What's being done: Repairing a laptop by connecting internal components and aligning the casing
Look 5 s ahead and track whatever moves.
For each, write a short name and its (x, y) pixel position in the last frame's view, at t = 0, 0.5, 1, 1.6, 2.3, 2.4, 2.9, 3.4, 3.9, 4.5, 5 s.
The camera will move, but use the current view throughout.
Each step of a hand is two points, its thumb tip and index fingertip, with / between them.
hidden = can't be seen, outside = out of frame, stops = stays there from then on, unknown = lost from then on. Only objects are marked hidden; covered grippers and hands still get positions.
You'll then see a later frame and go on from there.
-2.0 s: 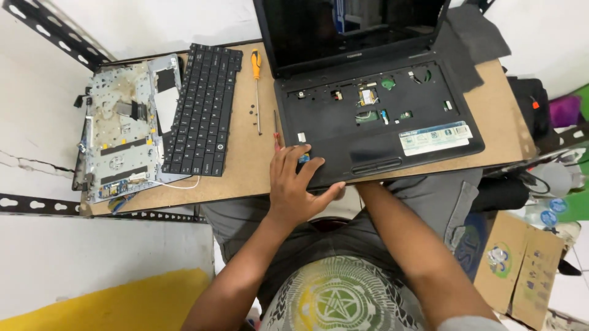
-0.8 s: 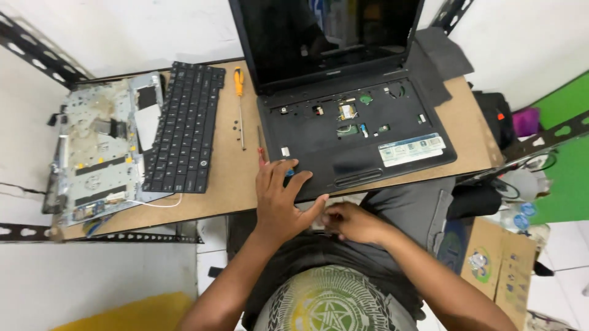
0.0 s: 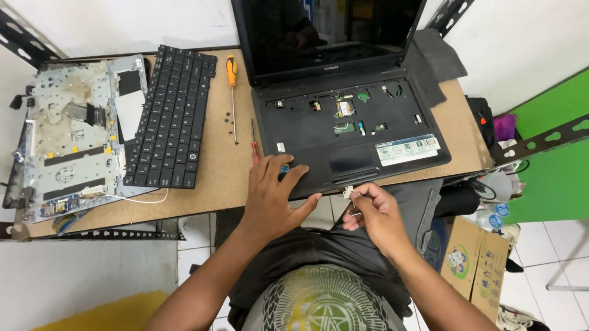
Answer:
small silver metal bracket: (350, 196) (344, 195) (341, 194) (341, 193) (343, 195) (344, 195) (339, 195) (346, 195) (366, 188) (399, 180) (408, 178)
left hand: (316, 193)/(306, 170) (319, 193)/(309, 169) (318, 191)/(311, 163) (321, 192)/(313, 168) stops
right hand: (354, 195)/(349, 197) (349, 197)/(342, 199) (343, 196)/(332, 203) (341, 194)/(332, 201) (339, 193)/(330, 201) (340, 193)/(331, 201) (339, 196)/(333, 200) (341, 198)/(334, 200) (365, 189)/(356, 192) (404, 178)/(396, 180) (412, 175)/(402, 179)

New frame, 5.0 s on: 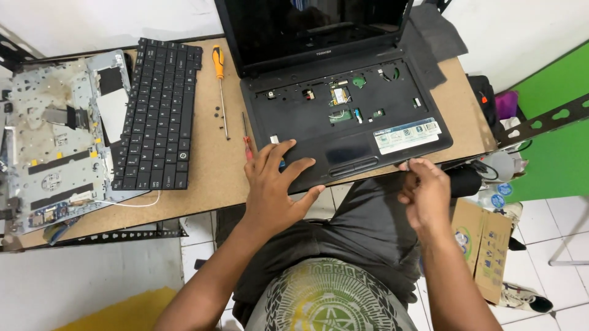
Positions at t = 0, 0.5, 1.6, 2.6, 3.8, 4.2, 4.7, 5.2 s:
black Toshiba laptop: (337, 83) (337, 83) (333, 86) (330, 96) (334, 102) stops
small silver metal bracket: (409, 165) (403, 175) (426, 104) (441, 120) (453, 129) (457, 125) stops
left hand: (321, 187)/(313, 163) (318, 189)/(313, 162) (354, 86)/(336, 63) (406, 94)/(400, 72) (430, 99)/(409, 69) (428, 97)/(408, 70) (434, 88)/(411, 70) (437, 76)/(414, 67)
right hand: (413, 161)/(403, 167) (395, 174)/(391, 178) (418, 104)/(418, 114) (433, 120)/(428, 133) (443, 126)/(439, 135) (445, 121)/(442, 132) (452, 122)/(448, 131) (451, 121)/(453, 130)

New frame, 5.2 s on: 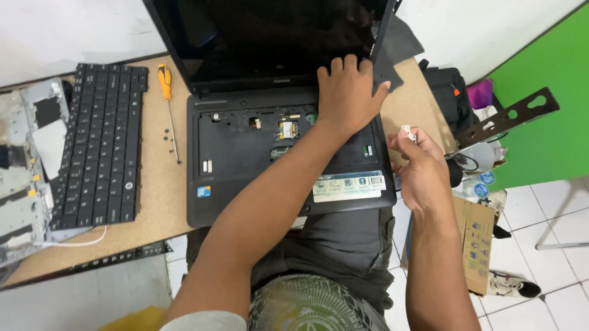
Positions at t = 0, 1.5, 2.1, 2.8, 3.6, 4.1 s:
black Toshiba laptop: (286, 116) (275, 120) (281, 117) (285, 116) stops
small silver metal bracket: (409, 134) hidden hidden hidden (275, 221) hidden
left hand: (386, 83)/(363, 75) (257, 218)/(236, 183) (259, 216)/(248, 180) (239, 227)/(238, 218) (261, 220)/(264, 226) (211, 228)/(182, 202)
right hand: (399, 130)/(401, 140) (295, 229)/(290, 225) (282, 214)/(287, 218) (282, 215)/(288, 222) (281, 214)/(286, 222) (283, 216)/(283, 218)

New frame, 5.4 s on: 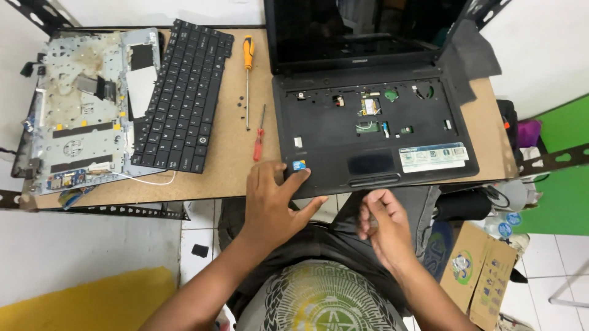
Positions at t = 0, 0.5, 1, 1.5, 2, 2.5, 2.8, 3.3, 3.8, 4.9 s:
small silver metal bracket: hidden (365, 202) (357, 203) (358, 202) (355, 201) (356, 201) (355, 202) (354, 203) (334, 207) (357, 199)
left hand: (324, 196)/(307, 171) (324, 193)/(312, 171) (323, 193)/(309, 176) (324, 193)/(309, 178) (324, 193)/(318, 181) (323, 194)/(319, 181) (323, 194)/(319, 180) (323, 194)/(319, 182) (323, 195)/(319, 179) (322, 201)/(306, 155)
right hand: (368, 195)/(365, 200) (365, 199)/(365, 200) (359, 198)/(360, 197) (358, 195)/(356, 197) (353, 195)/(344, 197) (355, 196)/(347, 197) (354, 196)/(344, 197) (354, 196)/(345, 197) (329, 207)/(321, 207) (355, 197)/(345, 200)

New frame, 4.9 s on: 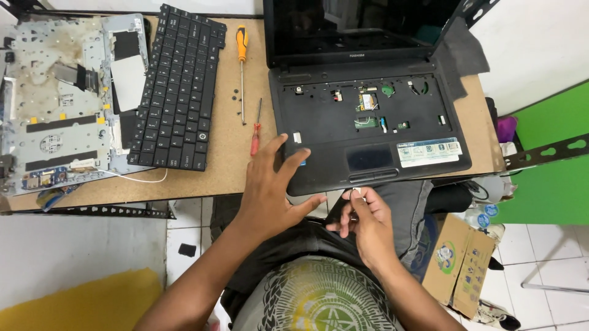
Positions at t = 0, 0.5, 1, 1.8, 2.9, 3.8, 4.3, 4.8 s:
small silver metal bracket: (356, 195) (357, 196) (354, 196) (353, 194) (349, 195) (346, 197) (322, 197) (318, 199)
left hand: (324, 197)/(308, 151) (321, 160)/(289, 118) (318, 166)/(307, 123) (311, 145)/(296, 100) (311, 145)/(307, 104) (311, 146)/(309, 105) (313, 144)/(310, 110) (309, 147)/(310, 112)
right hand: (354, 193)/(344, 196) (352, 194)/(342, 195) (345, 191)/(335, 194) (348, 192)/(340, 198) (341, 194)/(335, 199) (340, 197)/(336, 201) (313, 195)/(319, 213) (308, 198)/(308, 212)

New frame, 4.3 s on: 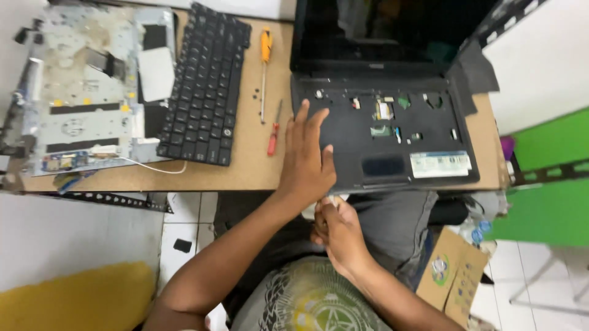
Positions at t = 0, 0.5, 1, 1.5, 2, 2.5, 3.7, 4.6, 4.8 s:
small silver metal bracket: (331, 200) (328, 201) (322, 200) (331, 201) (369, 199) (440, 197) (368, 200) stops
left hand: (327, 147)/(327, 114) (323, 150)/(327, 116) (325, 144)/(325, 117) (325, 167)/(321, 140) (316, 177)/(329, 152) (318, 145)/(326, 130) (333, 172)/(343, 140) (333, 155)/(338, 127) (332, 156)/(337, 128)
right hand: (323, 198)/(328, 216) (317, 200)/(317, 214) (314, 200)/(316, 214) (320, 201)/(315, 208) (361, 198)/(353, 203) (431, 191)/(427, 194) (361, 198)/(351, 202) stops

